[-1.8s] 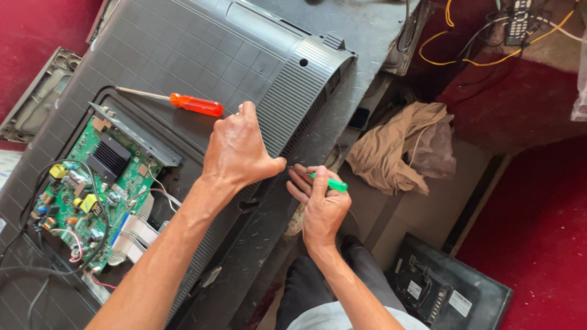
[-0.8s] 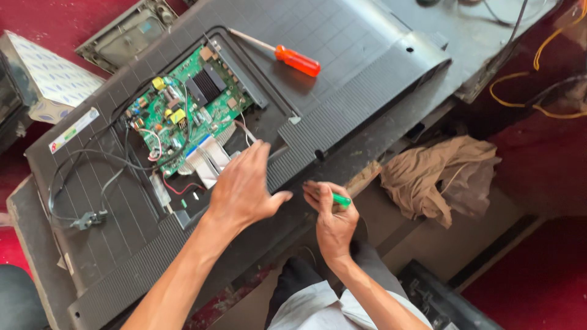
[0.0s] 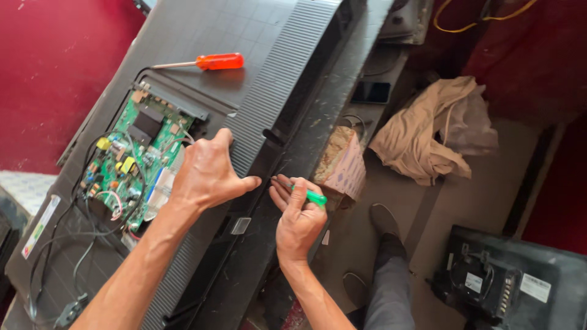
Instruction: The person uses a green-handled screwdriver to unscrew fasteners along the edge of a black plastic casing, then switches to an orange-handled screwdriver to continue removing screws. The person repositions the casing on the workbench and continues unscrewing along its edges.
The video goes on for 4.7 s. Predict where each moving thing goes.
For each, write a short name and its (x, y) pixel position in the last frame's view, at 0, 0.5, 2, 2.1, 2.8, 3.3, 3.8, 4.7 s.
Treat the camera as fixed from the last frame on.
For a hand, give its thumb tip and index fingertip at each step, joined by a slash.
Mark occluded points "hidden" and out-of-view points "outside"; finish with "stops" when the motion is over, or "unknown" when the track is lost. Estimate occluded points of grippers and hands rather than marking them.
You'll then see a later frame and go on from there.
green-handled screwdriver: (309, 194) (294, 200) (298, 208) (294, 211) (293, 208) (276, 212) (294, 206) (285, 204)
left hand: (256, 180)/(224, 153) (257, 179)/(225, 154) (274, 169)/(225, 125) (275, 163)/(223, 124) (273, 169)/(226, 126) (274, 157)/(239, 130) stops
right hand: (302, 183)/(293, 180) (282, 187)/(280, 180) (290, 193)/(283, 184) (286, 193)/(282, 183) (283, 191)/(278, 184) (264, 193)/(271, 183) (285, 191)/(279, 183) (279, 184)/(278, 176)

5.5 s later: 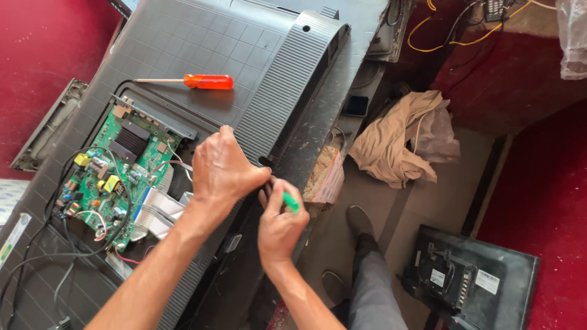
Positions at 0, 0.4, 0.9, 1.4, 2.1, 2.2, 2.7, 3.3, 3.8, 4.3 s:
green-handled screwdriver: (287, 199) (299, 195) (231, 231) (185, 208) (204, 200) (207, 196) (212, 185) (203, 290) outside outside
black plastic TV casing with exposed circuit board: (151, 179) (151, 179) (151, 179) (110, 158) (121, 168) (123, 169) (126, 164) (104, 191) (93, 199) (93, 199)
left hand: (260, 165)/(230, 143) (254, 171)/(224, 147) outside/(81, 310) outside outside outside outside outside outside outside
right hand: (275, 184)/(272, 178) (287, 183)/(279, 179) (221, 234)/(199, 215) (213, 216)/(184, 186) (230, 218)/(207, 184) (232, 215)/(214, 183) (232, 205)/(209, 172) (177, 290)/(185, 280) outside (188, 329)/(182, 322)

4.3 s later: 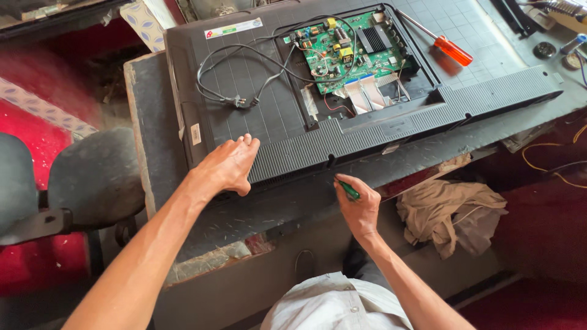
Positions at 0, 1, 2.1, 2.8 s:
green-handled screwdriver: (348, 189) (345, 180) (334, 172) (316, 164)
left hand: (241, 190)/(251, 142) (290, 159)/(289, 132) (300, 152)/(288, 113) (300, 154)/(286, 116)
right hand: (336, 184)/(340, 175) (340, 178)/(342, 168) (331, 166)/(337, 161) (315, 165)/(312, 159)

